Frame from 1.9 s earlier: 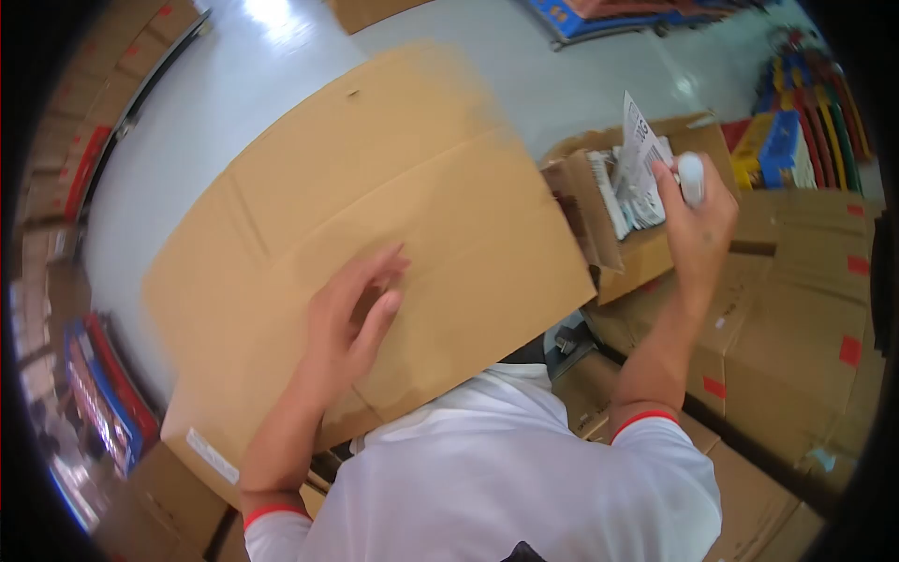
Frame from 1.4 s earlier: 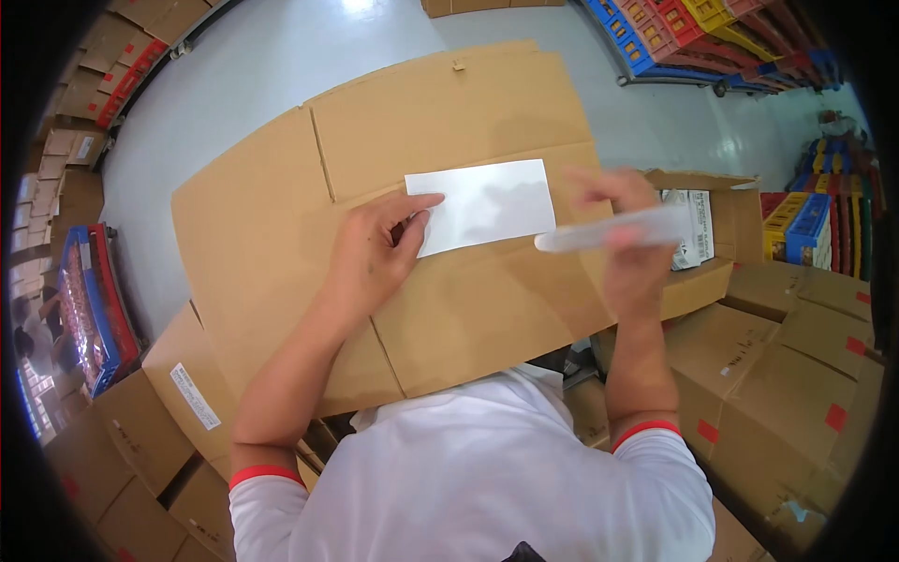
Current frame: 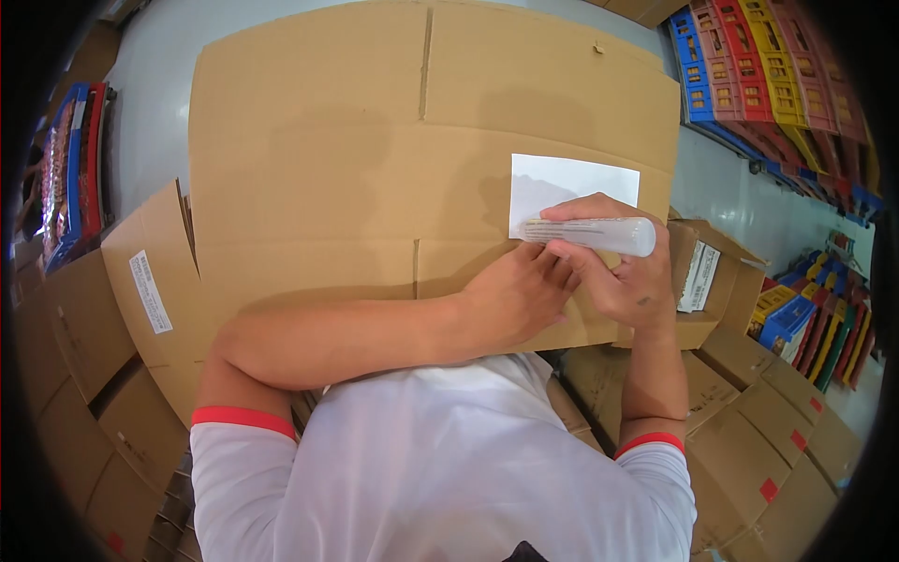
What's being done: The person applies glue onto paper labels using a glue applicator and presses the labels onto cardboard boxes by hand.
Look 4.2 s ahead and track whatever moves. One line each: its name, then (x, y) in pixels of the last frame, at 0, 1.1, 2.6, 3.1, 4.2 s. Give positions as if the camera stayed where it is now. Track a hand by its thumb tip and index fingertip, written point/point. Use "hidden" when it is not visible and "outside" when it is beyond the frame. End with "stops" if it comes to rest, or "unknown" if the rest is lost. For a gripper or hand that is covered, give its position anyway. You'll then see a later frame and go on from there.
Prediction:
clear glue applicator tube: (590, 233) (607, 149) (693, 240) (616, 233) (687, 244)
left hand: (556, 315)/(554, 277) (574, 304)/(589, 245) (543, 226)/(558, 208) (539, 198)/(561, 187) (591, 236)/(603, 201)
right hand: (553, 240)/(556, 218) (574, 151)/(575, 136) (681, 235)/(680, 229) (580, 237)/(585, 221) (674, 239)/(675, 237)

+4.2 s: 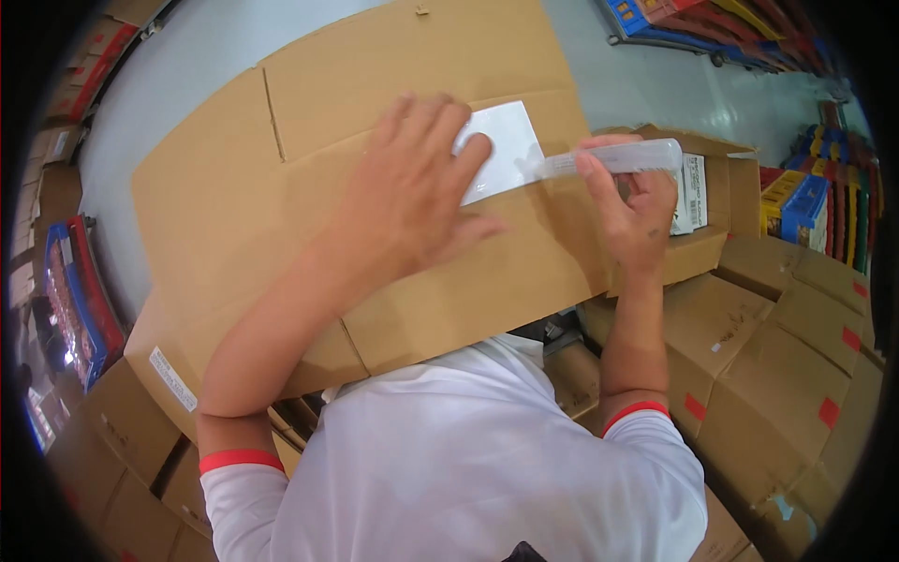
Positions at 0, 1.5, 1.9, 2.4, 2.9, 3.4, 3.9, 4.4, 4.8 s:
clear glue applicator tube: (607, 159) (580, 122) (565, 126) (557, 111) (404, 154) (580, 136) (583, 154) (611, 159) (595, 156)
flattened brown cardboard box: (372, 200) (372, 200) (372, 200) (372, 200) (372, 200) (372, 200) (372, 200) (372, 200) (341, 201)
left hand: (480, 199)/(469, 157) (391, 181)/(372, 174) (395, 182)/(370, 181) (392, 198)/(399, 135) (312, 144)/(301, 83) (381, 187)/(386, 127) (418, 266)/(401, 180) (547, 289)/(567, 208) (146, 276)/(125, 276)
right hand: (586, 160)/(588, 157) (552, 133)/(560, 133) (545, 138)/(553, 128) (549, 121)/(565, 100) (412, 171)/(413, 154) (573, 136)/(586, 117) (592, 127)/(586, 114) (637, 134)/(624, 114) (612, 127)/(606, 113)

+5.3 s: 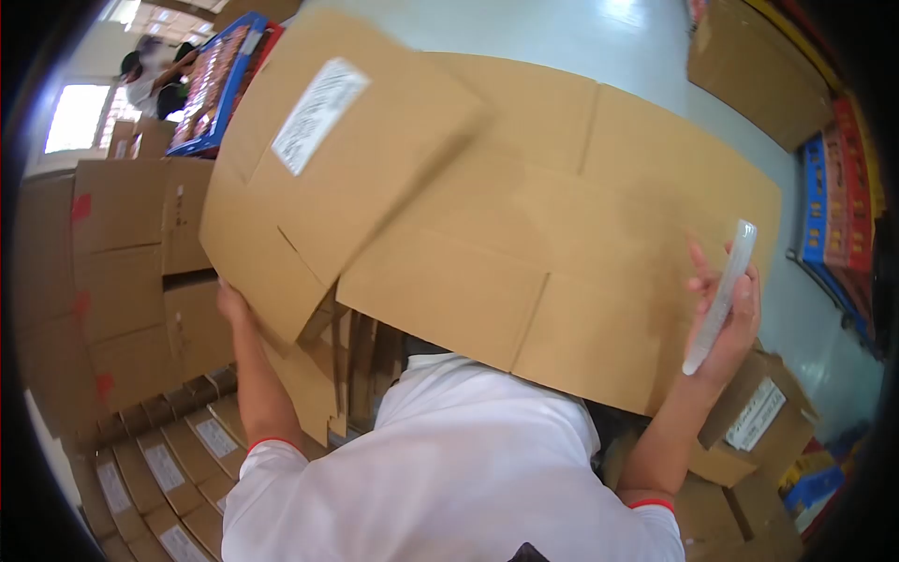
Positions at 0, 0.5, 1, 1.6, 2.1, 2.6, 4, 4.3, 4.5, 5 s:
clear glue applicator tube: (721, 298) (720, 292) (798, 418) (751, 380) (748, 387) (742, 382) (750, 384) (750, 383) (770, 412) (692, 401)
white paper biscuit label: (319, 115) (268, 234) hidden hidden hidden (295, 232) stops
white paper biscuit label: hidden hidden hidden hidden hidden hidden (730, 389) (734, 384) (744, 405) (697, 313)
flattened brown cardboard box: (316, 171) (285, 268) (324, 232) stops
flattened brown cardboard box: (562, 228) (562, 228) (562, 228) (562, 228) (573, 249) (581, 260) (587, 261) (590, 264) (591, 264) (560, 248)
left hand: (219, 273)/(232, 273) (263, 378)/(256, 391) (367, 123)/(358, 80) (432, 117)/(418, 79) (635, 92)/(582, 96) (639, 107)/(595, 103) (633, 103)/(587, 105) (637, 105)/(592, 105) (624, 104)/(587, 100) (642, 316)/(678, 319)
right hand: (745, 277)/(727, 241) (746, 264)/(730, 237) (793, 398)/(790, 404) (742, 379)/(753, 383) (736, 386)/(749, 389) (728, 382)/(745, 383) (741, 381)/(747, 390) (743, 384)/(751, 392) (767, 406)/(771, 411) (689, 355)/(715, 351)

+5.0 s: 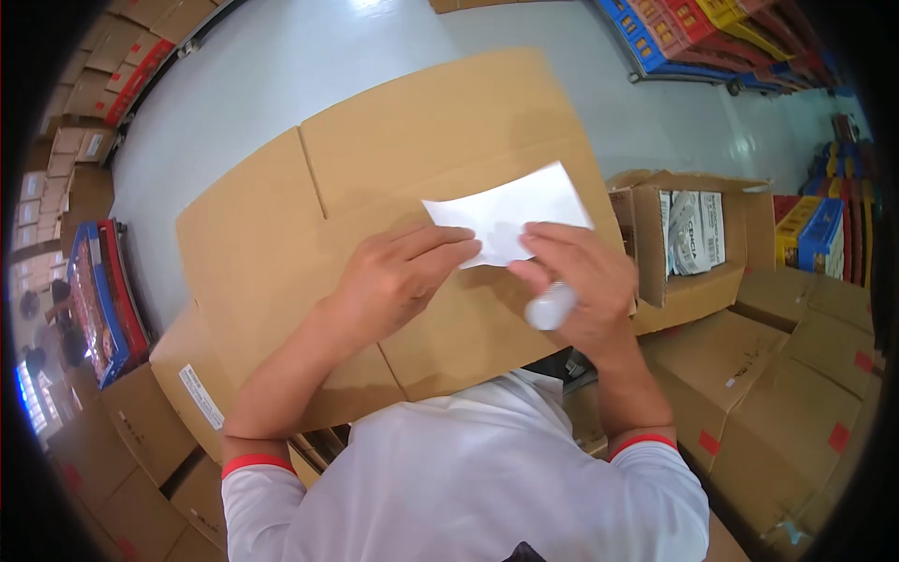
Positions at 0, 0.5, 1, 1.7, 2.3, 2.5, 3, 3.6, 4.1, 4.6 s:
clear glue applicator tube: (552, 305) (554, 170) (517, 157) (439, 225) (452, 183) (431, 169) (559, 142) (594, 159) (612, 200) (458, 242)
white paper biscuit label: (508, 216) (473, 215) stops
left hand: (447, 266)/(476, 243) (415, 267)/(435, 246) (506, 339)/(499, 263) (510, 335)/(494, 269) (520, 328)/(507, 260) (519, 316)/(506, 254) (521, 307)/(515, 245) (511, 295)/(508, 232) (442, 227)/(451, 211) (429, 230)/(445, 215)
right hand: (513, 266)/(533, 242) (614, 114)/(517, 139) (511, 151)/(505, 129) (416, 250)/(412, 238) (419, 210)/(421, 192) (403, 192)/(410, 173) (532, 149)/(538, 142) (564, 164)/(571, 153) (586, 196)/(595, 176) (424, 262)/(428, 248)

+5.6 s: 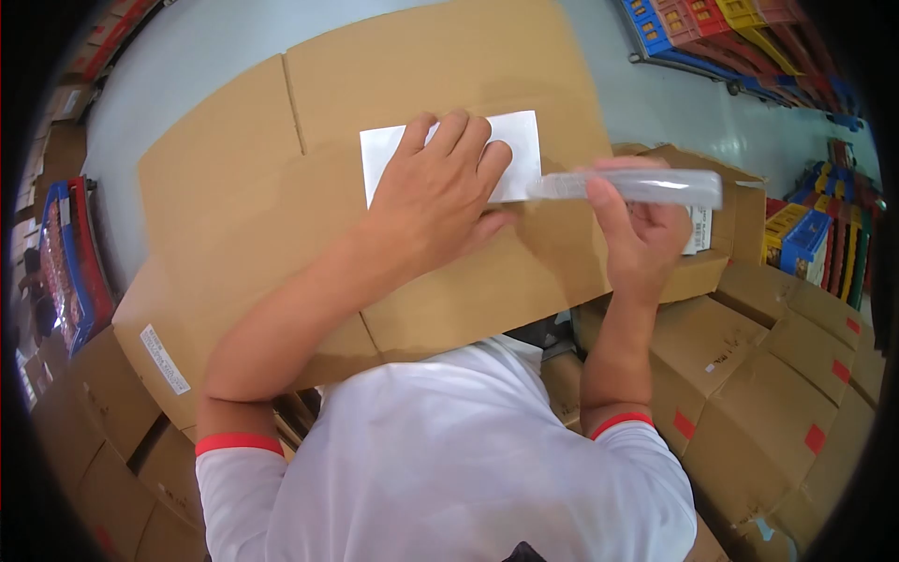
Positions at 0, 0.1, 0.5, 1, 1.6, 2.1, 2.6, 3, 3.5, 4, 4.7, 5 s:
clear glue applicator tube: (627, 187) (639, 202) (520, 139) (634, 120) (580, 127) (615, 116) (462, 136) (564, 137) (580, 170) (634, 178) (616, 160) (519, 136)
white paper biscuit label: (451, 160) (444, 147) (287, 80) (445, 114) (487, 157) (482, 158) (482, 158) (482, 158) (482, 158) (482, 158) (459, 150) (198, 171)
flattened brown cardboard box: (377, 197) (377, 197) (377, 197) (377, 197) (377, 197) (377, 197) (377, 197) (377, 197) (377, 197) (377, 197) (355, 204) (208, 233)
left hand: (489, 212)/(484, 167) (467, 193)/(467, 151) (242, 93)/(240, 59) (324, 107)/(335, 92) (422, 168)/(400, 154) (416, 181)/(403, 107) (361, 156)/(356, 95) (384, 175)/(393, 122) (406, 286)/(403, 202) (570, 266)/(598, 192) (159, 278)/(161, 281) (120, 395)/(128, 383)
right hand: (586, 184)/(594, 171) (596, 187)/(608, 162) (476, 111)/(478, 105) (559, 115)/(569, 120) (559, 138)/(569, 137) (603, 119)/(609, 114) (473, 156)/(471, 126) (557, 132)/(572, 111) (580, 144)/(581, 122) (658, 157)/(643, 131) (633, 135)/(626, 103) (524, 94)/(502, 71)

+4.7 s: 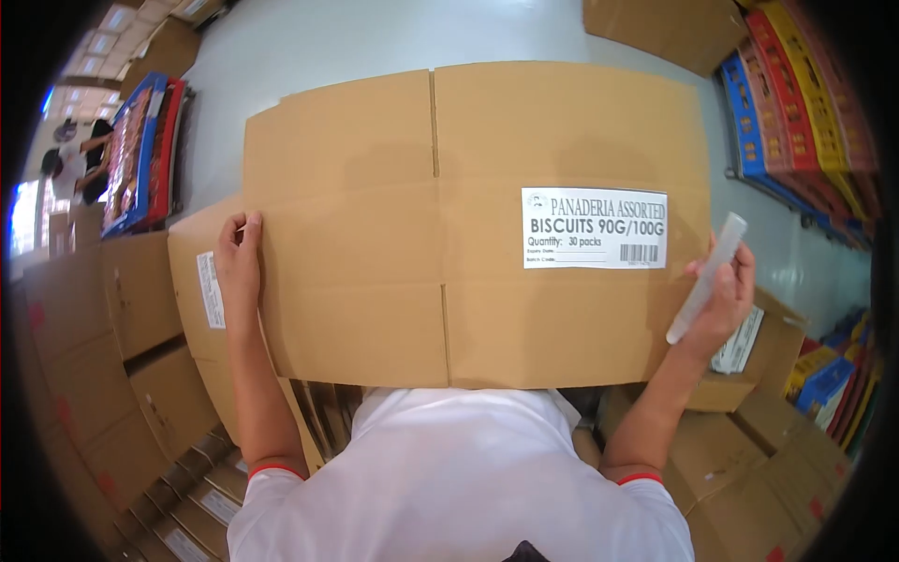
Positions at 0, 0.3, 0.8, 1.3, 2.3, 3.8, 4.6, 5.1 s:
clear glue applicator tube: (707, 278) (649, 237) (637, 228) (808, 331) (734, 315) (661, 199) (582, 225) (587, 234)
white paper biscuit label: (596, 228) (320, 133) (209, 290) stops
white paper biscuit label: hidden hidden hidden hidden (721, 321) (586, 235) (575, 229) (575, 229)
flattened brown cardboard box: (471, 230) (306, 194) (236, 331) (225, 286) stops
left hand: (255, 215)/(252, 218) (153, 298)/(165, 291) (246, 444)/(260, 450) (195, 224)/(179, 213) (280, 164)/(258, 138) (581, 341)/(609, 286) (582, 350)/(597, 298) (588, 344)/(601, 296)
right hand: (727, 263)/(727, 233) (668, 208)/(651, 177) (656, 193)/(635, 173) (808, 302)/(807, 292) (721, 310)/(729, 316) (651, 193)/(653, 174) (550, 238)/(550, 228) (553, 243)/(556, 227)

